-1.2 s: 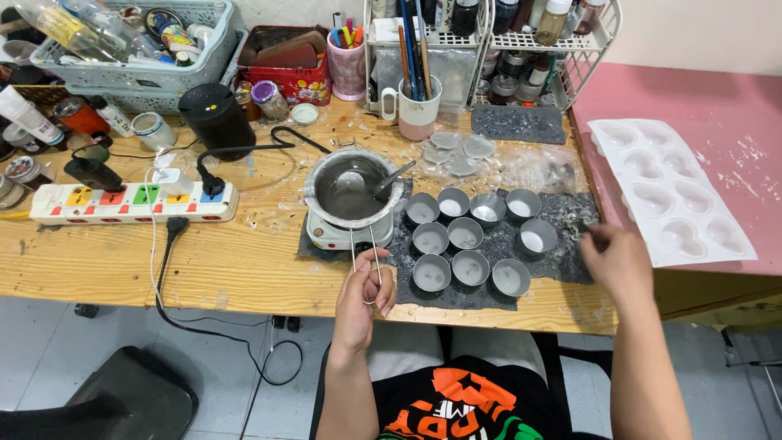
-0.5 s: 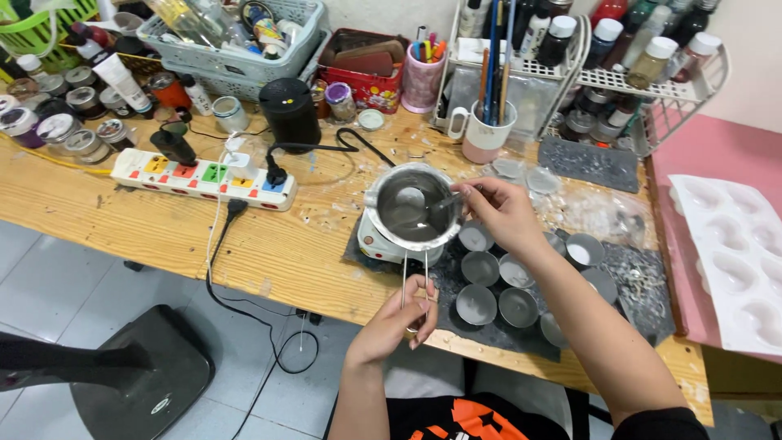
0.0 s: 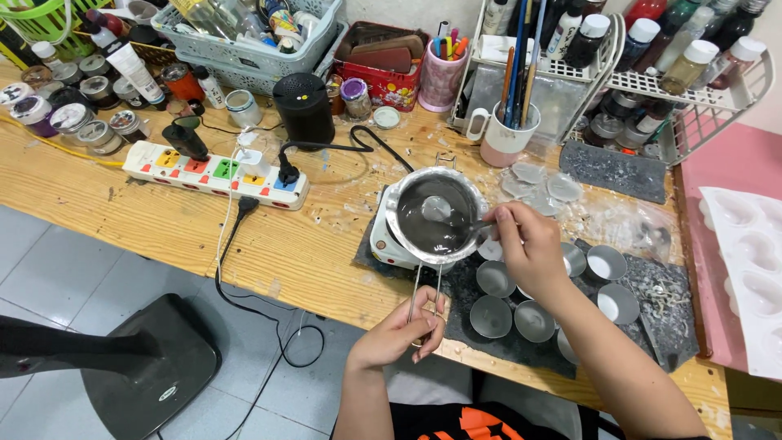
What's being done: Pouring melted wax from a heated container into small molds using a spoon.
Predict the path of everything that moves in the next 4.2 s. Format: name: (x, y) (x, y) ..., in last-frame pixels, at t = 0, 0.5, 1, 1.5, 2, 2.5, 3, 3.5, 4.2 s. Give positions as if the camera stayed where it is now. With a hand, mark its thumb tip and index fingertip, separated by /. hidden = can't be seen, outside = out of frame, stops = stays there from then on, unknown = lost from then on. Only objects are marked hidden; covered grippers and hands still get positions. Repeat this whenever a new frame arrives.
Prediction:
metal spoon: (472, 226) (448, 217) (441, 229) (437, 239) (436, 242) (436, 241) (441, 241) (458, 233) (744, 315)
right hand: (494, 215)/(488, 219) (504, 204)/(487, 210) (473, 246)/(465, 243) (460, 276)/(454, 266) (455, 285)/(451, 274) (448, 288)/(448, 275) (464, 278)/(460, 271) (525, 238)/(506, 236) outside/(772, 350)

